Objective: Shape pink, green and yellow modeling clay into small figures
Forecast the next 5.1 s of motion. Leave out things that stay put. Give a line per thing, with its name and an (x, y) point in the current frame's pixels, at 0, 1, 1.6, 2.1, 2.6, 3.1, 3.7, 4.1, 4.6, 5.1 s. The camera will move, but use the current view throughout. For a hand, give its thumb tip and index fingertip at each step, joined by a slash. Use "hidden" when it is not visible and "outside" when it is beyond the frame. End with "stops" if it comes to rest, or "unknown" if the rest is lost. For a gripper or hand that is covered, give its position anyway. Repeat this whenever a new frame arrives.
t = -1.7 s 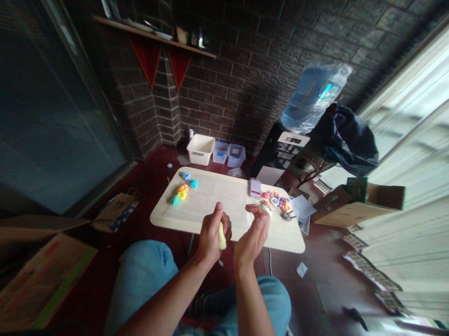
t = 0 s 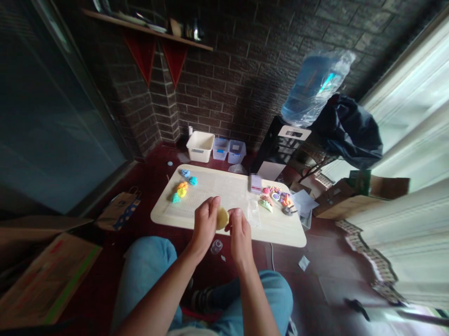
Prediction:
pale yellow modeling clay: (222, 218) (217, 224) (225, 235) (215, 211) (241, 214) (248, 221) (217, 224) (210, 212) (205, 207) (223, 210)
left hand: (220, 198)/(218, 212) (217, 189)/(238, 196) (229, 192)/(244, 192) (205, 186)/(222, 176) (209, 203)/(211, 193) (216, 215)/(217, 206) (225, 197)/(230, 213) (225, 206)/(216, 201) (204, 180)/(209, 204) (220, 192)/(233, 201)
right hand: (238, 209)/(227, 220) (230, 188)/(218, 187) (238, 194)/(215, 200) (233, 195)/(216, 190) (250, 196)/(242, 193) (256, 192)/(246, 210) (220, 206)/(224, 194) (243, 211)/(237, 202) (248, 212)/(233, 213) (224, 216)/(219, 199)

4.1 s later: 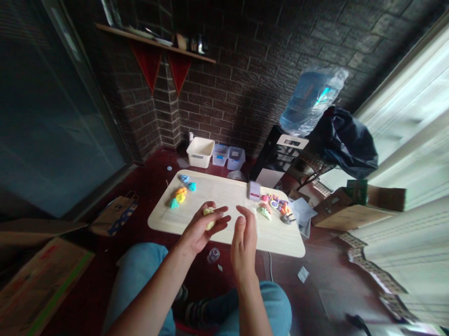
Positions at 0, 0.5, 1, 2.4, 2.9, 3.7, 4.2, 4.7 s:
pale yellow modeling clay: (209, 219) (204, 214) (222, 217) hidden (209, 222) (245, 220) (239, 230) (214, 226)
left hand: (224, 213)/(215, 208) (204, 186)/(208, 211) (220, 199)/(232, 208) (225, 212)/(235, 216) (215, 201)/(213, 218) (212, 206)/(221, 203) (217, 212)/(221, 208) (219, 214)/(222, 214)
right hand: (242, 218)/(236, 209) (247, 220)/(232, 220) (223, 223)/(218, 206) (231, 210)/(229, 204) (249, 220)/(240, 220) (255, 203)/(246, 210) (244, 205)/(240, 227) (220, 218)/(218, 203)

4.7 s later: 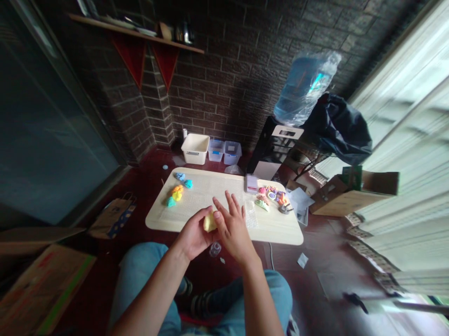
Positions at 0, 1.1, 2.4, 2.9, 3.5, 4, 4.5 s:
pale yellow modeling clay: (210, 222) (202, 229) (244, 228) (221, 234) (206, 237) (208, 229) (238, 223)
left hand: (214, 209)/(217, 209) (215, 197)/(207, 219) (209, 211)/(217, 212) (215, 207)/(232, 215) (201, 197)/(208, 217) (198, 196)/(210, 217) (200, 203)/(209, 203)
right hand: (215, 214)/(212, 198) (245, 212)/(225, 216) (254, 199)/(246, 225) (226, 212)/(215, 227) (222, 222)/(221, 208) (215, 225)/(220, 205) (251, 197)/(241, 220)

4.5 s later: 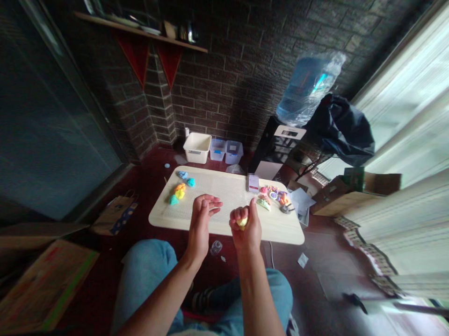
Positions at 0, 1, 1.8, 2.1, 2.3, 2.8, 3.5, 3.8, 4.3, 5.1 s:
pale yellow modeling clay: (242, 221) (211, 222) (221, 231) (223, 241) (226, 246) (211, 230) (219, 252) (220, 230) (208, 219) (223, 206)
left hand: (206, 200)/(214, 201) (207, 192)/(217, 220) (211, 192)/(236, 191) (217, 198)/(238, 197) (223, 203)/(240, 204) (212, 199)/(228, 203) (218, 205)/(233, 206) (223, 198)/(240, 204) (190, 186)/(218, 176) (223, 201)/(223, 195)
right hand: (256, 196)/(245, 218) (262, 198)/(243, 195) (230, 202)/(213, 182) (229, 206)/(206, 197) (237, 212)/(211, 212) (241, 202)/(228, 198) (229, 202)/(200, 216) (247, 190)/(218, 197) (214, 216)/(212, 203) (226, 205)/(224, 208)

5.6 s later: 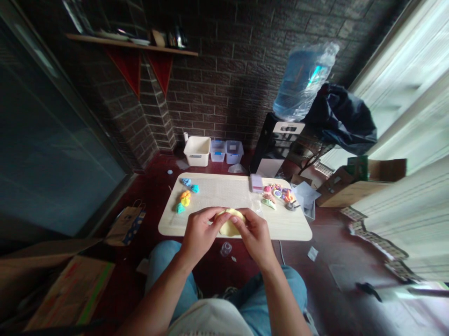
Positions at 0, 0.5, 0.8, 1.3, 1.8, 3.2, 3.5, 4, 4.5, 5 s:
pale yellow modeling clay: (231, 222) (228, 214) (233, 215) (235, 220) (232, 223) (230, 224) (231, 231) (232, 230) (234, 228) (231, 233)
left hand: (228, 214)/(229, 215) (226, 210)/(226, 204) (228, 216)/(226, 218) (231, 221)/(225, 226) (229, 216)/(228, 211) (232, 222)/(231, 204) (233, 219)/(235, 216) (232, 219)/(234, 215) (229, 214)/(230, 210) (231, 214)/(235, 214)
right hand: (231, 218)/(229, 217) (230, 215)/(231, 221) (235, 213)/(235, 223) (241, 214)/(240, 225) (233, 219)/(234, 224) (234, 220)/(236, 226) (233, 223)/(233, 215) (238, 223)/(235, 220) (237, 222)/(234, 214) (234, 221)/(229, 219)

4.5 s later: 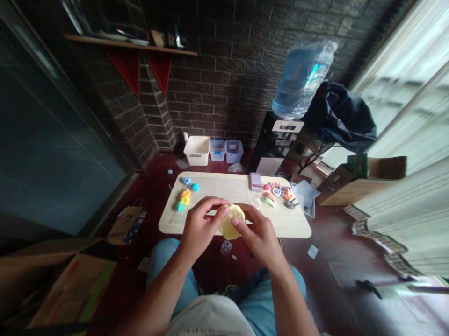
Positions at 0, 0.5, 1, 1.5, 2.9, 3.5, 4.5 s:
left hand: (227, 209)/(228, 205) (229, 209)/(233, 208) (223, 205)/(225, 198) (229, 212)/(230, 210) (230, 217)/(231, 213) (227, 212)/(229, 204) (230, 210)/(233, 202)
right hand: (234, 217)/(231, 209) (231, 215)/(226, 214) (233, 213)/(232, 216) (235, 216)/(235, 223) (238, 217)/(234, 219) (236, 216)/(234, 223) (234, 217)/(236, 222)

